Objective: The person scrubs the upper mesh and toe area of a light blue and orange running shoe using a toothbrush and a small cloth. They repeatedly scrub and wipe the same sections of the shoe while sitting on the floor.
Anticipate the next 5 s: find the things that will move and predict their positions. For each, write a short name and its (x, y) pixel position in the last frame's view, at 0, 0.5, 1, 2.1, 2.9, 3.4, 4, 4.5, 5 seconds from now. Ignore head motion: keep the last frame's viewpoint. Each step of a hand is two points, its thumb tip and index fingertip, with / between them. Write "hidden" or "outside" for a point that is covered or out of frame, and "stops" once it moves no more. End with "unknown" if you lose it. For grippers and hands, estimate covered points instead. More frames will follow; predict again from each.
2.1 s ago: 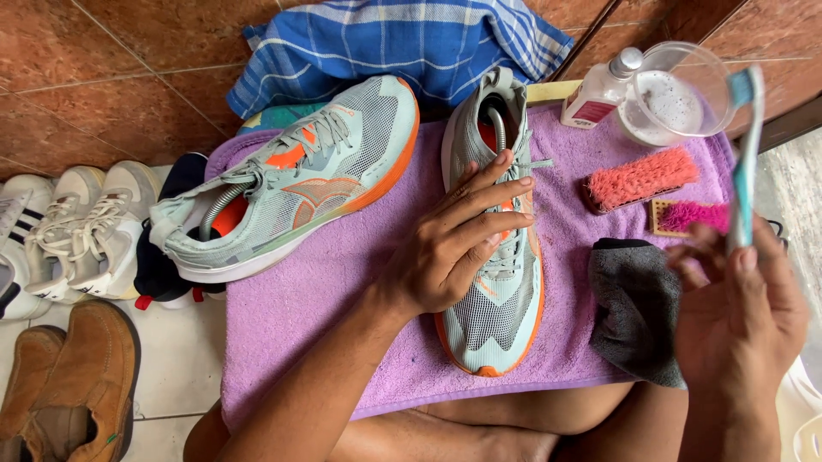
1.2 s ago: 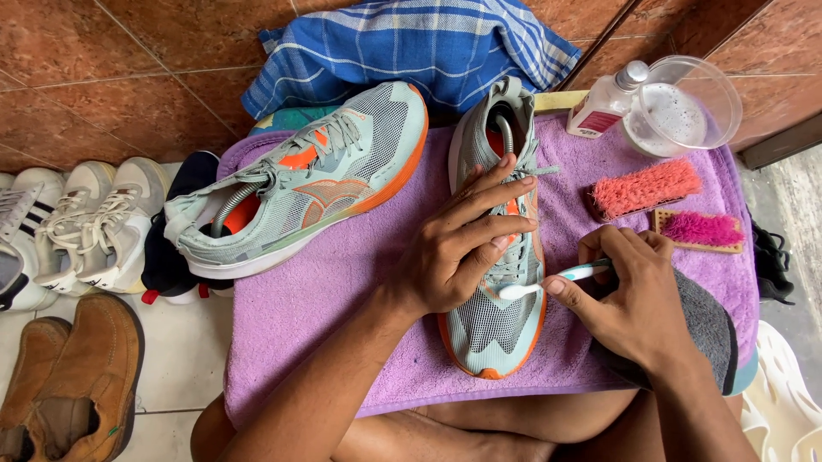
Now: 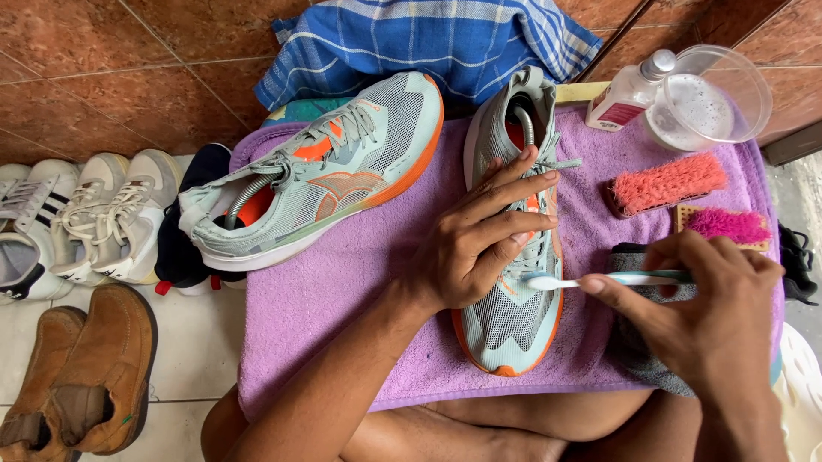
white and teal toothbrush: (616, 278) (597, 284) (615, 284) (595, 278) (581, 279) (599, 289) (616, 256) (608, 264) (594, 268)
right hand: (580, 294)/(640, 276) (570, 297)/(618, 275) (575, 301)/(639, 275) (565, 292)/(620, 267) (554, 297)/(612, 272) (571, 304)/(616, 273) (585, 274)/(623, 254) (576, 286)/(613, 261) (557, 295)/(620, 265)

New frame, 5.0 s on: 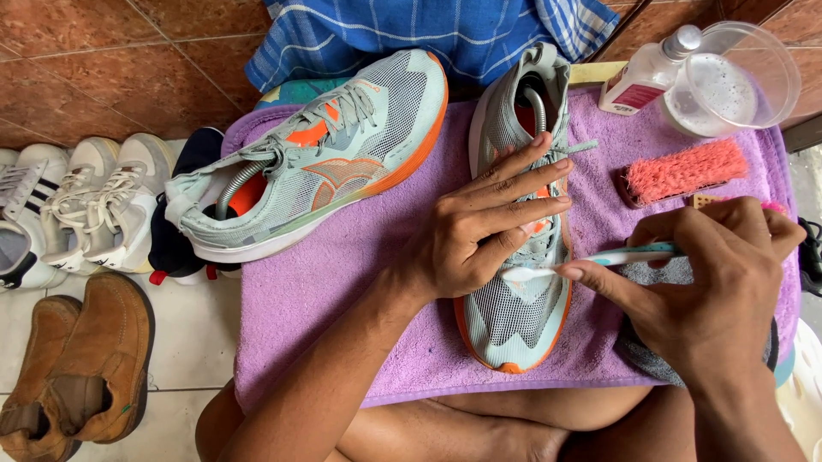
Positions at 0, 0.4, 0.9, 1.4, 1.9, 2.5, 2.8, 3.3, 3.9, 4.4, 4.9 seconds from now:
white and teal toothbrush: (604, 261) (607, 274) (627, 263) (654, 261) (651, 260) (590, 266) (576, 257) (611, 221) (612, 202) (604, 217) (610, 217)
left hand: (531, 227)/(569, 204) (531, 226)/(568, 205) (530, 226)/(565, 199) (544, 222)/(512, 126) (524, 218)/(510, 145) (538, 224)/(539, 155) (532, 221)/(538, 153) (531, 220)/(536, 156) stops
right hand: (564, 289)/(632, 257) (577, 296)/(631, 264) (598, 277)/(631, 262) (650, 262)/(643, 259) (655, 265)/(643, 264) (565, 284)/(611, 253) (552, 276)/(599, 239) (575, 224)/(613, 209) (582, 193)/(616, 190) (575, 220)/(607, 207) (570, 239)/(622, 209)

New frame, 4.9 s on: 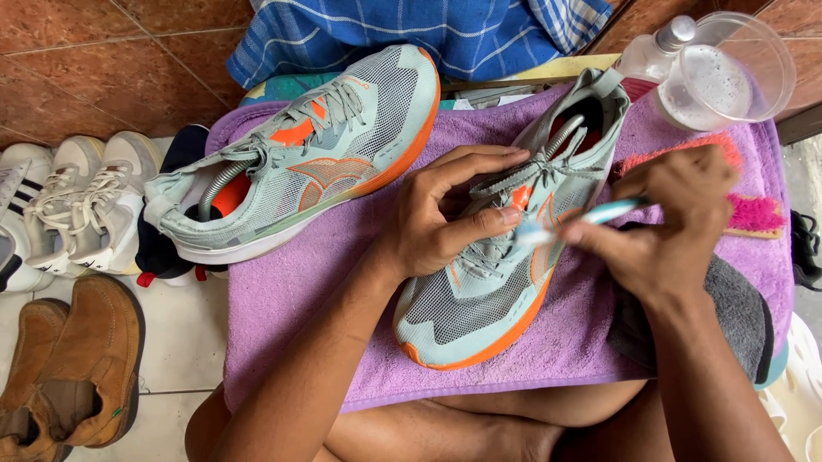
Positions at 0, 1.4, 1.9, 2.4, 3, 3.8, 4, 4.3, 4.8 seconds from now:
white and teal toothbrush: (601, 214) (603, 212) (599, 213) (582, 243) (568, 279) (586, 264) (590, 252) (584, 256) (607, 275)
left hand: (515, 218)/(526, 159) (510, 215)/(520, 165) (507, 214)/(512, 167) (503, 208)/(508, 165) (526, 235)/(533, 185) (527, 236)/(530, 188) stops
right hand: (561, 237)/(614, 206) (576, 212)/(606, 203) (563, 229)/(608, 209) (541, 272)/(590, 227) (514, 292)/(605, 285) (503, 283)/(579, 261) (501, 276)/(573, 243) (512, 277)/(583, 244) (549, 295)/(640, 275)

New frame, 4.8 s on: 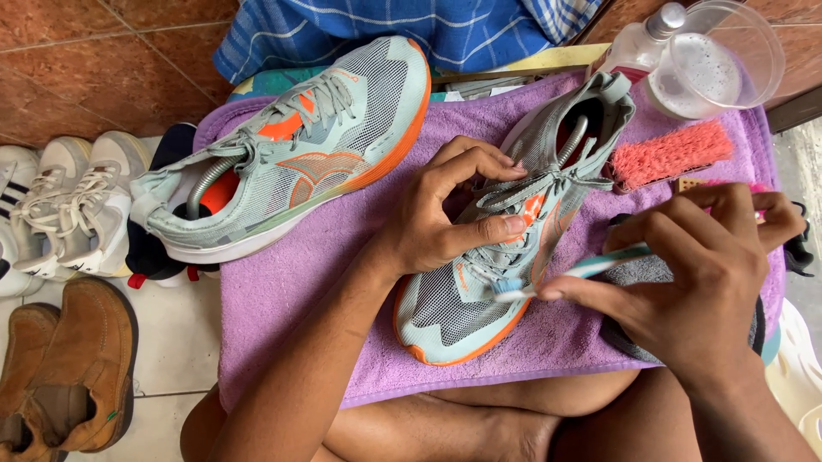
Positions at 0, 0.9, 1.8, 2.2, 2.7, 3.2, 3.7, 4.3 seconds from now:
white and teal toothbrush: (601, 263) (576, 262) stops
small dark gray cloth: (674, 293) (659, 286) (589, 249) (537, 259) (512, 300) (468, 269) (491, 305) (520, 292)
left hand: (518, 226)/(521, 178) (494, 200)/(506, 144) (500, 207)/(514, 151) (508, 207)/(516, 153) (505, 202)/(513, 152) (503, 211)/(519, 154) stops
right hand: (544, 285)/(635, 263) (620, 280)/(671, 216) (590, 203)/(593, 175) (531, 261)/(536, 224) (500, 316)/(503, 267) (460, 298)/(449, 253) (503, 337)/(472, 299) (539, 319)/(503, 284)

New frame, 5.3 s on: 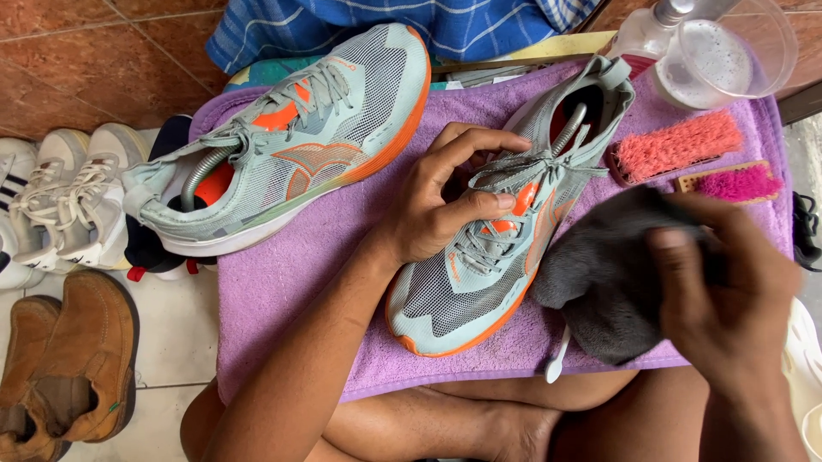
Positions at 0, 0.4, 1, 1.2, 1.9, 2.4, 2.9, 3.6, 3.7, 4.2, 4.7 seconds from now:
light blue and orange running shoe: (512, 214) (514, 216) (513, 214) (512, 219) (498, 211) (496, 212) (495, 180) (495, 229) (498, 227) (493, 210) (476, 213)
white and teal toothbrush: (564, 340) (564, 340) (592, 296) (594, 296) (596, 298) (595, 297) (593, 295) (651, 283) (655, 280) (688, 282) (680, 279)
small dark gray cloth: (619, 269) (716, 273) stops
left hand: (503, 205)/(524, 151) (509, 213)/(530, 148) (542, 244)/(563, 148) (540, 241)/(581, 155) (562, 166)/(575, 136) (570, 145)/(567, 129) (590, 77)/(583, 92) (521, 231)/(524, 171) (493, 231)/(519, 204) (453, 192)/(493, 194) (385, 194)/(433, 165)

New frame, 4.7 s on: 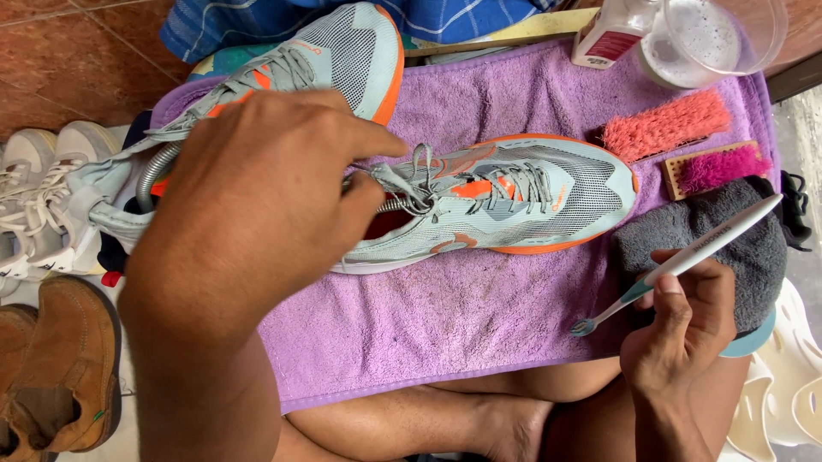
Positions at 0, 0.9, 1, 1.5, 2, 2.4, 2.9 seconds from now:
light blue and orange running shoe: (456, 205) (471, 212) (474, 220) (479, 221) (481, 215) (484, 218) (470, 211)
white and teal toothbrush: (670, 268) (694, 285) (704, 292) (731, 306) (778, 57) (777, 70) (788, 86)
left hand: (357, 188)/(410, 155) (452, 211)/(442, 206) (464, 221)/(452, 218) (507, 231)/(458, 206) (504, 226)/(458, 200) (501, 231)/(458, 203) (480, 216)/(491, 195)
right hand: (678, 278)/(665, 263) (699, 296)/(688, 284) (708, 305)/(687, 285) (821, 328)/(763, 305) (780, 70)/(765, 55) (808, 83)/(784, 74) (792, 150)/(772, 122)

